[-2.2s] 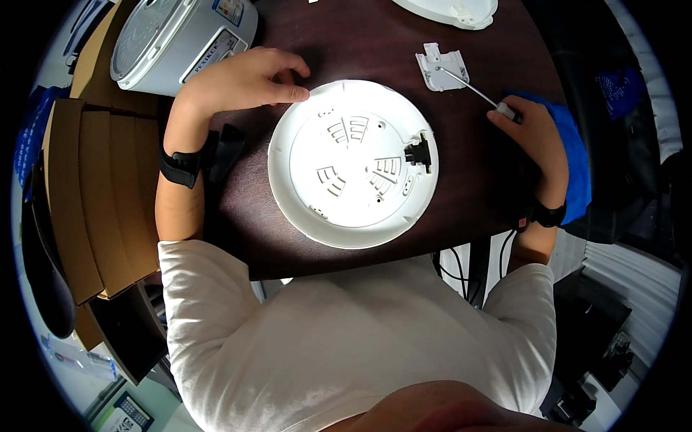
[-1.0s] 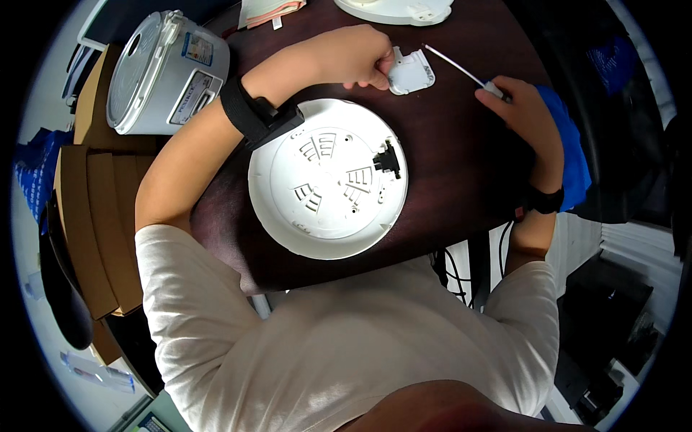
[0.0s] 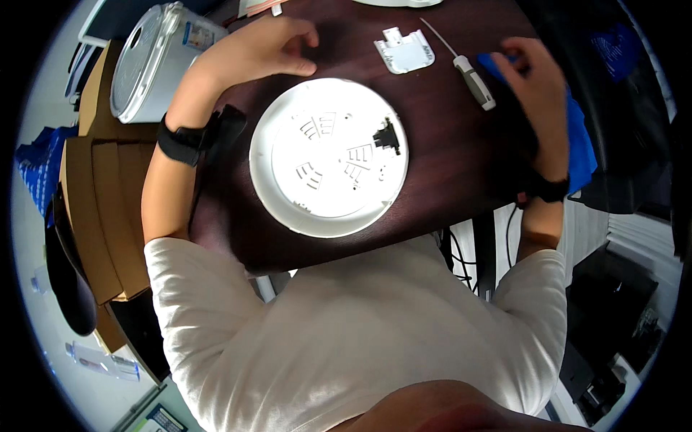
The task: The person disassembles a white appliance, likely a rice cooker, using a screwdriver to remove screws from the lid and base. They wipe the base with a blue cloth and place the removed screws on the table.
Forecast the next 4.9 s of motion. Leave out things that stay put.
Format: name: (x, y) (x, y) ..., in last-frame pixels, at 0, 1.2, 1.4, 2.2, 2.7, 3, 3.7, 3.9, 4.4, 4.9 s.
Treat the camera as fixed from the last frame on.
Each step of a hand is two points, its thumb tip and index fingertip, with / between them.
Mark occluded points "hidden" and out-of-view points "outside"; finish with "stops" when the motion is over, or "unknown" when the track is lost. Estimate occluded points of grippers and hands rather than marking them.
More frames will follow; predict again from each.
round white cooker base: (329, 157) (324, 155) (324, 156) (237, 152) (199, 125) (212, 146) (172, 117) (164, 118) (161, 136) (170, 130)
blue cloth: (573, 130) (456, 115) (437, 111) (388, 109) (348, 113) (298, 141) (353, 107) (321, 128) (256, 120) (257, 120)
left hand: (313, 67)/(310, 48) (303, 75)/(324, 68) (302, 75)/(320, 72) (205, 63)/(230, 45) (184, 51)/(204, 19) (208, 56)/(220, 24) (142, 52)/(162, 19) (128, 54)/(147, 21) (133, 51)/(159, 21) (140, 49)/(169, 21)
right hand: (496, 61)/(509, 43) (369, 96)/(369, 86) (344, 94)/(345, 87) (370, 106)/(376, 68) (330, 38)/(347, 10) (262, 48)/(264, 20) (304, 132)/(302, 119) (314, 91)/(311, 70) (258, 103)/(242, 85) (273, 116)/(243, 95)

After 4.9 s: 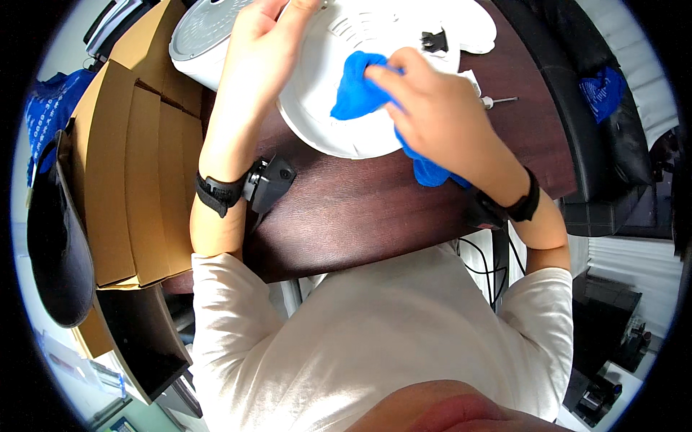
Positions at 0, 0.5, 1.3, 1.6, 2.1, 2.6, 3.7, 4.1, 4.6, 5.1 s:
round white cooker base: (359, 67) (359, 68) (367, 77) (364, 64) (360, 89) (361, 90) (360, 90) (365, 67) (370, 85) (374, 101)
blue cloth: (384, 103) (418, 118) (444, 113) (438, 124) (435, 131) (439, 129) (441, 142) (488, 123) (490, 132) (502, 121)
left hand: outside outside outside outside (362, 23)/(365, 13) (353, 24)/(355, 15) (341, 19)/(343, 9) (297, 3)/outside (317, 23)/(318, 2) (336, 37)/(344, 18)
right hand: (392, 105)/(375, 78) (422, 111)/(408, 79) (441, 83)/(446, 53) (405, 143)/(401, 130) (424, 94)/(422, 82) (410, 148)/(407, 136) (399, 164)/(395, 151) (502, 86)/(489, 77) (484, 114)/(469, 111) (513, 98)/(508, 71)

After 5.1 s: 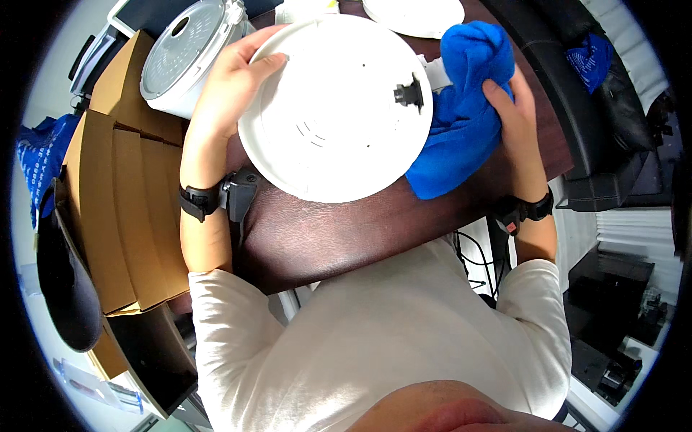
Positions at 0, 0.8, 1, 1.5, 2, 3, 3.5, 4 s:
round white cooker base: (335, 108) (336, 128) (327, 102) (338, 101) (342, 96) (333, 118) (334, 128) (335, 128)
blue cloth: (463, 110) (402, 150) (442, 143) (551, 112) (498, 98) (490, 98) stops
left hand: (285, 52)/(293, 29) (309, 51)/(319, 49) (269, 35)/(277, 32) (294, 31)/(312, 31) (288, 42)/(296, 32) (290, 72)/(296, 59) (293, 93)/(286, 77) (294, 84)/(284, 69)
right hand: (482, 82)/(475, 53) (433, 126)/(428, 112) (493, 109)/(483, 102) (619, 78)/(620, 60) (503, 76)/(508, 62) (459, 88)/(455, 72) (437, 84)/(465, 70) (437, 70)/(454, 73)

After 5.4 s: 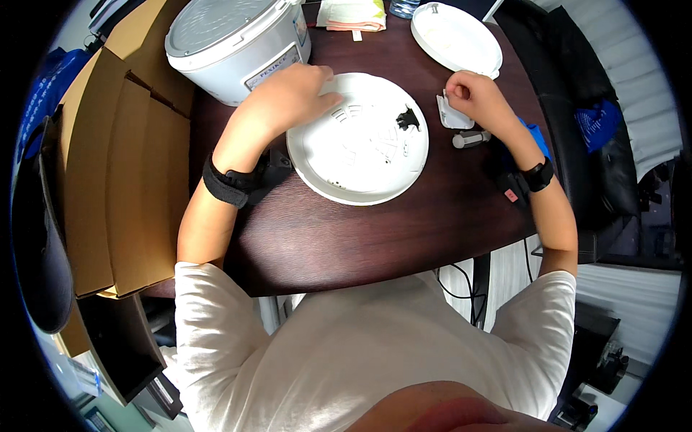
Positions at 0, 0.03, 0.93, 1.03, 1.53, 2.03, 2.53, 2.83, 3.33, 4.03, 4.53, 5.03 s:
grey-handled screwdriver: (474, 138) (474, 138) (474, 138) (482, 141) (529, 124) (462, 86) (481, 98) (499, 163) (475, 181) (468, 177) stops
left hand: (339, 96)/(329, 78) (338, 97)/(330, 77) (387, 112)/(380, 109) (383, 113)/(374, 111) (383, 110)/(375, 110) (380, 78)/(369, 74) (370, 112)/(367, 105) (376, 107)/(376, 100) (380, 96)/(375, 92) (429, 96)/(428, 91) (431, 99)/(431, 93) (434, 103)/(436, 94)
right hand: (449, 99)/(452, 98) (448, 99)/(451, 98) (488, 129)/(485, 113) (480, 144)/(478, 126) (525, 124)/(538, 112) (505, 101)/(491, 85) (526, 115)/(512, 103) (536, 170)/(528, 159) (499, 198)/(501, 185) (483, 164)/(482, 151) (460, 131)/(456, 126) (467, 107)/(469, 103)

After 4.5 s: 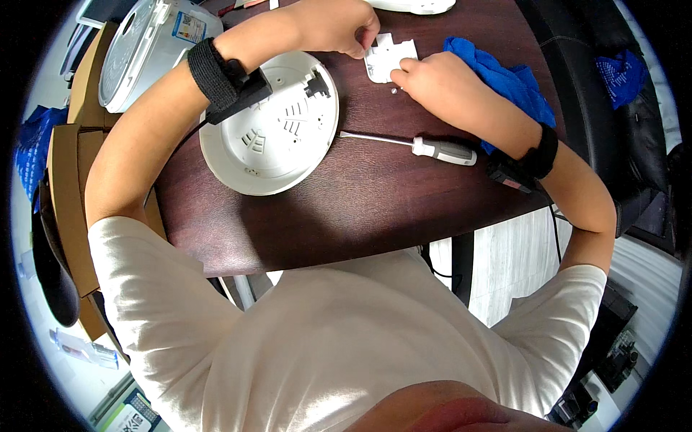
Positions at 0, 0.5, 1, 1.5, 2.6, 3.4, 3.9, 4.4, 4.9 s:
left hand: (358, 52)/(358, 44) (367, 55)/(368, 44) (331, 49)/(329, 36) (291, 102)/(290, 81) (295, 122)/(279, 113) (362, 47)/(358, 43) (359, 52)/(353, 48) stops
right hand: (411, 82)/(404, 77) (417, 51)/(418, 45) (399, 85)/(400, 71) (415, 35)/(423, 33) (431, 165)/(442, 136) (437, 163)/(437, 139) unknown

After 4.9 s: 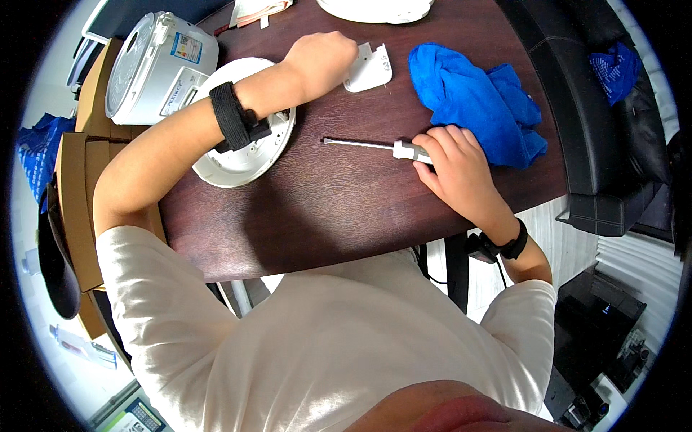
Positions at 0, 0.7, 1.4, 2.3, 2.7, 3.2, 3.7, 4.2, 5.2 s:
grey-handled screwdriver: (394, 148) (413, 148) (303, 96) (299, 91) (304, 92) (310, 90) (309, 88) (308, 94) (308, 100)
small metal screw: hidden (260, 50) (155, 95) (154, 86) (156, 82) (164, 68) (176, 62) (176, 66) (182, 66)
left hand: (341, 66)/(338, 63) (253, 51)/(262, 54) (148, 95)/(151, 97) (143, 81)/(155, 86) (146, 79)/(156, 84) (151, 74)/(167, 68) (162, 68)/(183, 54) (165, 75)/(184, 59) (169, 73)/(187, 58)
right hand: (420, 163)/(420, 142) (436, 165)/(433, 147) (347, 116)/(334, 104) (333, 111)/(331, 97) (334, 114)/(334, 97) (338, 115)/(333, 100) (338, 105)/(330, 98) (338, 109)/(325, 106) (334, 116)/(321, 114)

